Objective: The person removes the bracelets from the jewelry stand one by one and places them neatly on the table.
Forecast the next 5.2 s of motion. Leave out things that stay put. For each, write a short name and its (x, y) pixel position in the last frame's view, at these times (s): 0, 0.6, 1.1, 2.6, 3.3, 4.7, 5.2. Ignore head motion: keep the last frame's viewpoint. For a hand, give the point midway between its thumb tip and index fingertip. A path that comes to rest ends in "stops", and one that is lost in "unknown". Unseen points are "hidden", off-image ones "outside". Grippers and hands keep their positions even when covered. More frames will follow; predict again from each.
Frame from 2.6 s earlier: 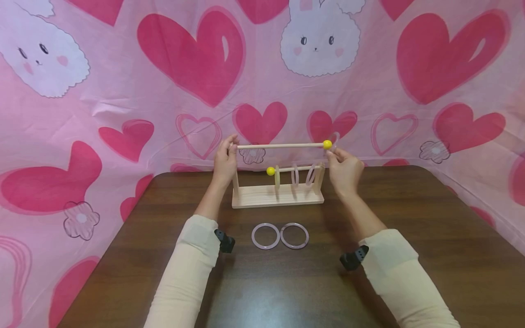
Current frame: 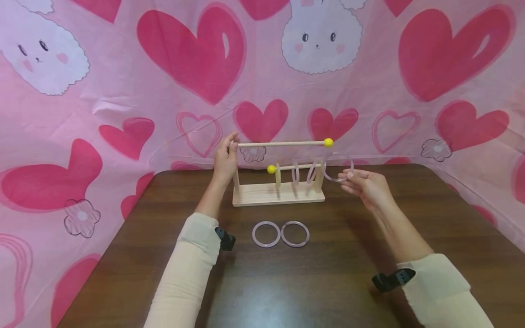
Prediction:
translucent mauve bracelet: (338, 168) (333, 186) (330, 207) (329, 231) stops
right hand: (347, 173) (342, 189) (342, 207) (340, 230) (338, 226) (330, 195) (306, 184)

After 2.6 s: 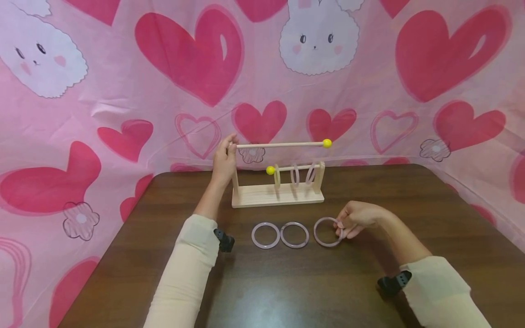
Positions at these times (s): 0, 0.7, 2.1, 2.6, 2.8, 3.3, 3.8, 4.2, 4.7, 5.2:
right hand: (339, 231) (337, 226) (329, 196) (305, 184) (297, 184) (278, 182) (271, 184) (271, 184) (273, 179) (276, 178)

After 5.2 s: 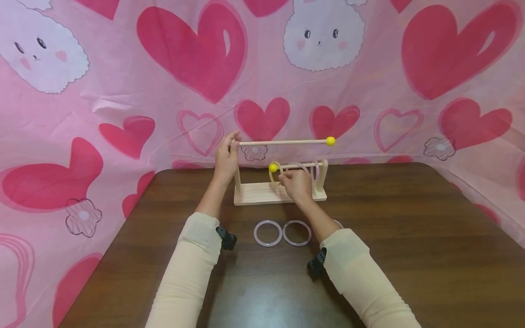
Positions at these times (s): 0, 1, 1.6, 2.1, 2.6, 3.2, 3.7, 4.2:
yellow bracelet: (276, 175) (273, 171) (278, 172) (284, 172) (301, 165) (324, 166) (337, 173) (343, 187)
right hand: (279, 176) (283, 174) (288, 175) (294, 175) (313, 169) (336, 171) (348, 179) (356, 192)

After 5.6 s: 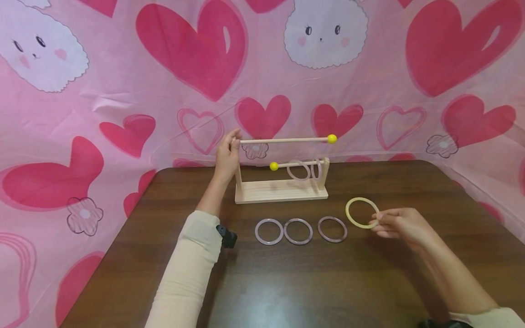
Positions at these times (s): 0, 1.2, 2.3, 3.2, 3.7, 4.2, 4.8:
yellow bracelet: (363, 212) (367, 229) stops
right hand: (376, 219) (384, 231) (391, 224) (368, 203) (348, 194) (332, 189) (317, 178)

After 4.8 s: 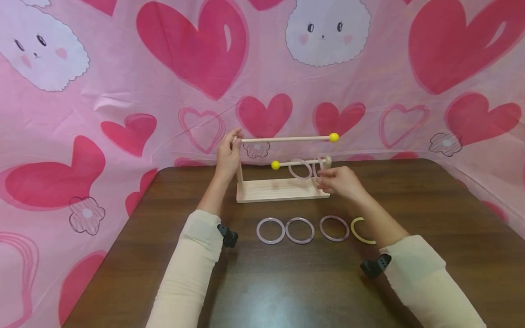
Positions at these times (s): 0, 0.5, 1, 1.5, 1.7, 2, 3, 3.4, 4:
pale pink bracelet: (300, 169) (300, 169) (300, 168) (299, 169) (299, 169) (298, 169) (295, 163) (289, 165) (283, 165)
right hand: (319, 177) (314, 170) (310, 171) (309, 169) (308, 170) (307, 171) (303, 164) (297, 165) (290, 165)

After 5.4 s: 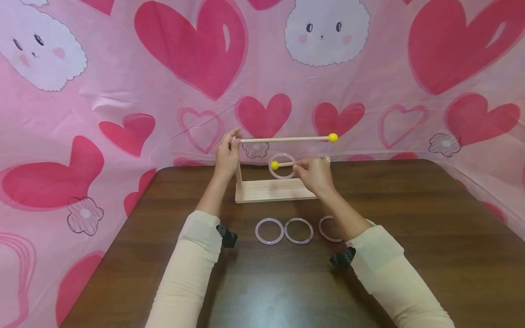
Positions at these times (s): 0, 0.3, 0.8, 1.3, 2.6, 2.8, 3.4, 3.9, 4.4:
pale pink bracelet: (282, 166) (288, 164) (297, 163) (302, 165) (332, 169) (335, 170) (343, 178) (349, 185) (353, 191)
right hand: (295, 165) (300, 163) (310, 163) (317, 164) (347, 169) (351, 172) (360, 179) (365, 185) (369, 192)

